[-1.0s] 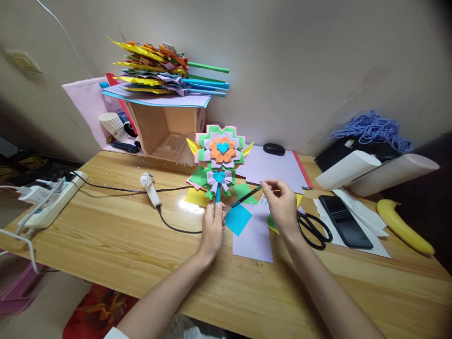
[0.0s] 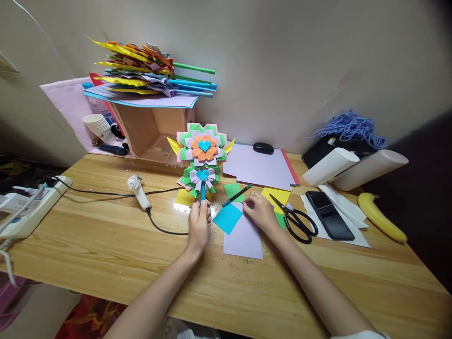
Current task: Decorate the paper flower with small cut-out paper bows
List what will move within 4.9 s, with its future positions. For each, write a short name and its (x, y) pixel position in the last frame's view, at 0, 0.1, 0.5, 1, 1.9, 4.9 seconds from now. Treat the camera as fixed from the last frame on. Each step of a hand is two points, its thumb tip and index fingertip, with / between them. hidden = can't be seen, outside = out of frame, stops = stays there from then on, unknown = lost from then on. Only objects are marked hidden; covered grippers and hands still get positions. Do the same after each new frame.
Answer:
layered paper flower on blue stem: (203, 156) (203, 157) (205, 158) (206, 158) (206, 158) (211, 161)
right hand: (246, 203)/(245, 206) (247, 202)/(246, 205) (248, 202)/(245, 205) (246, 204)/(243, 203) (245, 204)/(245, 200) (225, 174)/(231, 179)

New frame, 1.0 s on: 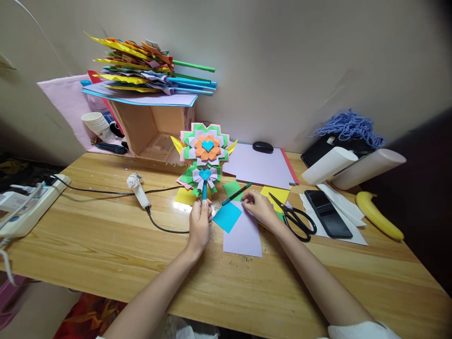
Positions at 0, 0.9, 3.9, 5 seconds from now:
layered paper flower on blue stem: (206, 156) (206, 156) (211, 159) (261, 143)
left hand: (208, 199)/(211, 207) (208, 199)/(211, 206) (211, 201)/(213, 209) (169, 203)/(176, 203)
right hand: (245, 203)/(242, 202) (244, 202)/(244, 199) (225, 172)/(231, 177) (279, 183)/(278, 186)

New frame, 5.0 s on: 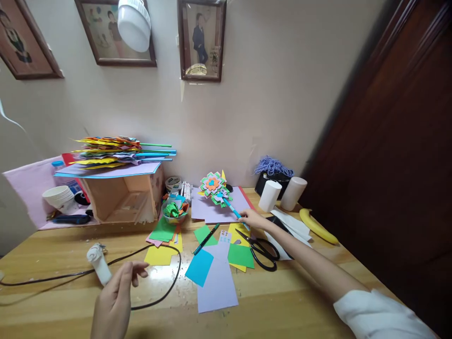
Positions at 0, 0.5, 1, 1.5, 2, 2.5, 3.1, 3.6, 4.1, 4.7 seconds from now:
layered paper flower on blue stem: (216, 190) (215, 200) stops
black scissors: (260, 249) (260, 249) (255, 246) (260, 239) (261, 255) stops
small lilac paper with drawn bows: (225, 241) (225, 241) (228, 239) (234, 234) (244, 217) (250, 229) (251, 229) (249, 229) (247, 229) (248, 238)
left hand: (134, 266)/(143, 266) (209, 259)/(209, 263) (229, 249)/(224, 241) (232, 237)/(229, 237) (242, 221)/(237, 219) (250, 229)/(244, 225) (251, 230)/(247, 227) (248, 228)/(245, 225) (247, 226)/(240, 221) (249, 228)/(246, 235)
right hand: (239, 221)/(240, 223) (248, 218)/(246, 218) (260, 252)/(258, 244) (261, 239)/(256, 236) (273, 248)/(250, 262) (271, 248)/(250, 262) (270, 253)/(254, 264) (268, 257)/(254, 264) (265, 259)/(254, 265) (270, 258)/(253, 269)

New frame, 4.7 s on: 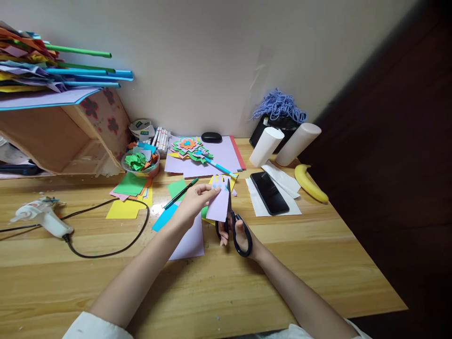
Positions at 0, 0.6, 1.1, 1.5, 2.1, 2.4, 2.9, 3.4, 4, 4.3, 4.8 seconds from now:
black scissors: (232, 219) (231, 221) (237, 224) (237, 226) (236, 227) (236, 226) (233, 219) (229, 222) (229, 222) (225, 224) (225, 225)
small lilac paper with drawn bows: (219, 200) (219, 195) (228, 200) (231, 201) (231, 202) (231, 202) (218, 198) (206, 196) (207, 197) (203, 192) (201, 193)
left hand: (222, 189)/(218, 195) (222, 187)/(216, 193) (229, 193)/(221, 200) (230, 196)/(223, 203) (231, 196)/(226, 203) (231, 196)/(226, 201) (224, 191)/(218, 197) (213, 187)/(210, 188) (214, 192)/(208, 187) (208, 185)/(202, 179) (208, 187)/(200, 180)
right hand: (240, 223)/(222, 228) (242, 221)/(218, 228) (247, 218)/(222, 230) (249, 222)/(222, 225) (245, 224)/(221, 225) (243, 224)/(225, 232) (240, 227)/(225, 225) (235, 231)/(222, 230) (237, 232)/(223, 230) (236, 235)/(221, 235) (239, 236)/(220, 237)

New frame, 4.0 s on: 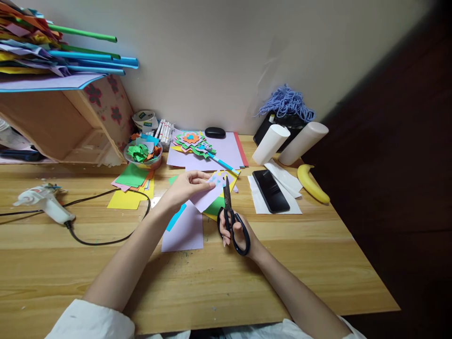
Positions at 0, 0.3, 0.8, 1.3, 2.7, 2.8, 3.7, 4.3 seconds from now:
small lilac paper with drawn bows: (209, 191) (206, 186) (203, 187) (203, 185) (204, 182) (204, 182) (210, 185) (210, 185)
left hand: (217, 186)/(211, 181) (211, 179)/(205, 173) (211, 181)/(203, 174) (210, 179)/(203, 172) (210, 183)/(204, 168) (210, 182)/(204, 169) (213, 186)/(206, 175) (213, 187)/(206, 176)
right hand: (238, 227)/(223, 225) (237, 230)/(221, 229) (240, 230)/(220, 231) (236, 231)/(220, 233) (229, 234)/(220, 230) (229, 235)/(220, 230) (241, 230)/(221, 228) (241, 228)/(221, 228)

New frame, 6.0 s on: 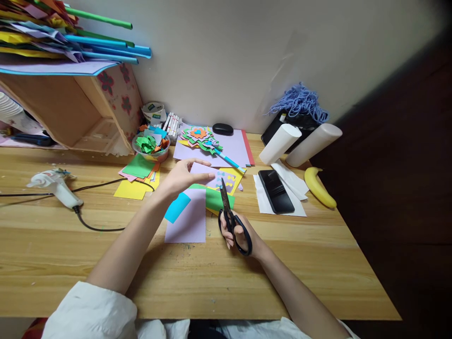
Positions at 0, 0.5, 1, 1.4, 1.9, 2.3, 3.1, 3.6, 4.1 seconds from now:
black scissors: (228, 215) (231, 214) (228, 215) (225, 220) (223, 225) (222, 225) (222, 224) (228, 217) (227, 218)
small lilac paper with drawn bows: (212, 176) (217, 180) (213, 177) (209, 176) (211, 183) (212, 187) (211, 186) (216, 177) (215, 178)
left hand: (218, 176)/(213, 165) (219, 183)/(213, 169) (217, 176)/(212, 165) (216, 176)/(210, 169) (219, 183)/(215, 176) (219, 188)/(212, 178) (220, 188)/(212, 178) (219, 178)/(210, 166) (219, 178)/(210, 167)
right hand: (240, 230)/(225, 227) (243, 227)/(226, 226) (237, 230)/(225, 228) (242, 233)/(224, 234) (240, 235)/(224, 239) (236, 238)/(225, 240) (237, 235)/(224, 240) (247, 225)/(225, 232) (246, 225)/(225, 233)

